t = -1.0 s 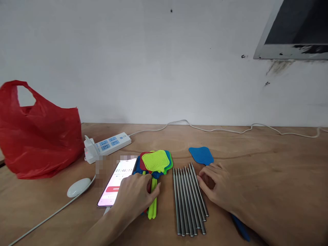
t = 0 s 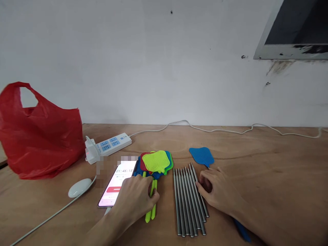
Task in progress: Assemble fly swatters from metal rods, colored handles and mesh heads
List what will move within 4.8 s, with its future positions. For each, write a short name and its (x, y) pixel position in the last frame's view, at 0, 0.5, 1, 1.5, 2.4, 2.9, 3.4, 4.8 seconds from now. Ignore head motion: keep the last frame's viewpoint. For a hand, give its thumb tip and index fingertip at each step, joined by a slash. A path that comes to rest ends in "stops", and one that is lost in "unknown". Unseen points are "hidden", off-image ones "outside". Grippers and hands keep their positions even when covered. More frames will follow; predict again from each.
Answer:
metal rod: (200, 191) (203, 192) (205, 191) (206, 171) (198, 172) (199, 173) (198, 184) (210, 172)
lime green handle: (150, 202) (150, 200) (149, 199) (156, 196) (161, 192) (162, 192) (167, 197) (231, 214)
lime green mesh head: (157, 161) (157, 161) (157, 161) (157, 161) (157, 161) (157, 161) (157, 161) (160, 169)
left hand: (151, 189)/(147, 196) (150, 187)/(144, 195) (151, 186)/(145, 196) (161, 184)/(154, 196) (168, 191)/(164, 195) (168, 191)/(165, 194) (173, 198)/(168, 200) (164, 183)/(163, 166)
right hand: (199, 182)/(206, 188) (201, 184)/(207, 190) (202, 183)/(209, 191) (203, 167)/(205, 172) (203, 165)/(199, 169) (205, 166)/(199, 170) (197, 182)/(192, 183) (206, 163)/(209, 180)

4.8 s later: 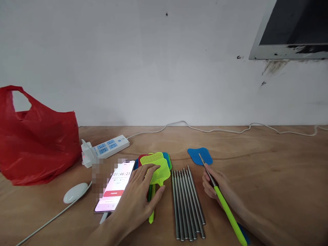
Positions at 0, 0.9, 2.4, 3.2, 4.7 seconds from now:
metal rod: (208, 174) (206, 175) (198, 201) (199, 200) (191, 184)
lime green handle: (230, 216) (230, 217) (244, 231) (241, 230) (164, 215)
lime green mesh head: (158, 171) (160, 176) (160, 173) (161, 173) (218, 161)
left hand: (161, 186)/(161, 168) (162, 189)/(160, 173) (165, 188)/(157, 165) (156, 173)/(155, 158) (177, 201)/(171, 215)
right hand: (204, 164)/(207, 181) (202, 167)/(205, 184) (191, 195)/(185, 202) (194, 193)/(187, 195) (195, 179)/(194, 180)

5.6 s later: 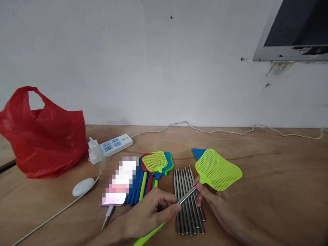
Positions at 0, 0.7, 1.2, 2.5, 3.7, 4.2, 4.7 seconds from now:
metal rod: (189, 194) (189, 195) (192, 187) (191, 193) (189, 183) (193, 181) (196, 181)
lime green handle: (152, 231) (156, 232) (153, 227) (155, 232) (171, 197) (176, 197) (182, 196)
lime green mesh head: (218, 170) (221, 170) (227, 157) (224, 164) (221, 160) (219, 160) (224, 158)
left hand: (186, 207)/(166, 220) (187, 214)/(168, 226) (184, 207)/(164, 221) (187, 210)/(169, 227) (180, 197)/(177, 214) (186, 191)/(184, 207) (188, 196)/(182, 212)
right hand: (197, 181)/(194, 184) (194, 188)/(190, 189) (205, 173)/(203, 176) (198, 183)/(195, 185) (208, 167)/(198, 173) (208, 166)/(197, 174) (207, 166)/(198, 171)

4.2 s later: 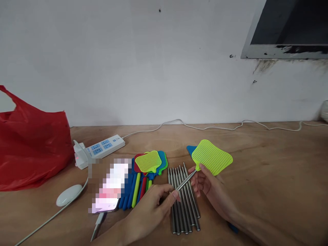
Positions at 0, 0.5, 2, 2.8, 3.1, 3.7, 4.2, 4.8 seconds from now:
metal rod: (186, 180) (190, 183) (210, 174) (207, 173) stops
lime green handle: (170, 198) (176, 197) (237, 228) stops
lime green mesh head: (212, 157) (216, 155) (200, 153) stops
metal rod: (192, 191) (192, 191) (192, 191) (191, 191) (194, 191) (199, 185) (196, 174) (194, 176)
lime green handle: (150, 184) (150, 184) (150, 184) (150, 204) (152, 208) (158, 201) (159, 203) (161, 203)
left hand: (180, 191)/(179, 207) (182, 195)/(177, 212) (158, 185)/(159, 190) (156, 190)/(148, 199) (159, 196)/(150, 204) (162, 198)/(158, 204) (164, 201)/(160, 209) (168, 203)/(162, 207)
right hand: (201, 164)/(191, 172) (200, 163)/(192, 169) (199, 167)/(202, 170) (192, 186)/(196, 188) (194, 186)/(198, 186) (199, 181)/(202, 184) (198, 166)/(195, 173) (198, 170)/(197, 173)

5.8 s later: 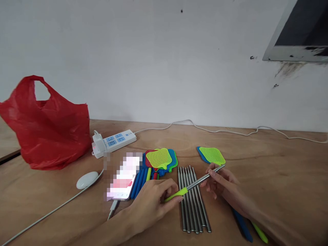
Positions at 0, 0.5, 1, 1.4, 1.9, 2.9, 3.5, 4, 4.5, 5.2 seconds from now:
metal rod: (206, 177) (202, 181) (214, 174) (213, 175) (206, 176) (201, 192) (202, 191) (204, 196) (210, 187) (205, 178)
lime green handle: (174, 196) (181, 197) (241, 219) (243, 219) (238, 214) (244, 222) (245, 223) (245, 226) (244, 224) (188, 213)
lime green mesh head: (159, 159) (159, 159) (161, 160) (166, 167) (167, 169) (169, 167) (166, 165) (168, 168) (180, 152) (225, 150)
left hand: (181, 198)/(175, 201) (184, 200)/(178, 204) (169, 178)/(165, 164) (168, 179)/(165, 166) (170, 180)/(163, 167) (175, 180)/(167, 160) (163, 162)/(162, 152) (164, 166)/(163, 156) (162, 162)/(157, 147) (181, 186)/(182, 195)
right hand: (209, 171)/(207, 174) (204, 177)/(200, 185) (212, 163)/(210, 174) (210, 164)/(206, 176) (204, 170)/(197, 168) (201, 189)/(193, 187) (201, 190)/(195, 189) (199, 192)/(194, 191) (204, 180)/(202, 182) (209, 171)/(207, 171)

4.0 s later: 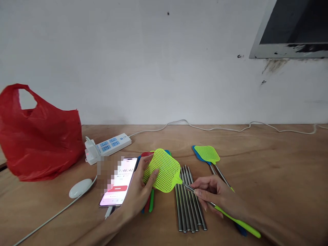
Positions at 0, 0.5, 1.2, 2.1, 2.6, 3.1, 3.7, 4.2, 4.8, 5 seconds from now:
metal rod: (199, 195) (204, 185) (199, 177) (192, 181) (189, 186) (195, 180) (190, 183) (195, 188) (191, 181) (187, 182)
lime green handle: (238, 221) (237, 219) (182, 213) hidden hidden hidden hidden hidden hidden hidden
lime green mesh head: (162, 170) (173, 153) (216, 148) (228, 153) (222, 164) (234, 155) (231, 159) (234, 165) (226, 155) (224, 157)
left hand: (158, 168)/(157, 158) (155, 165)/(151, 149) (175, 187)/(177, 196) (183, 194)/(173, 209) (185, 195)/(176, 208) (186, 194)/(171, 209) (178, 196)/(166, 212) (188, 199)/(174, 215) (178, 196)/(166, 211) (173, 196)/(164, 212)
right hand: (193, 191)/(189, 191) (197, 179)/(197, 181) (202, 170)/(201, 170) (206, 168)/(205, 170) (198, 177)/(195, 180) (208, 169)/(207, 170) (204, 171)/(202, 173) (201, 179)/(202, 182) (214, 161)/(203, 168) (216, 156)/(205, 164)

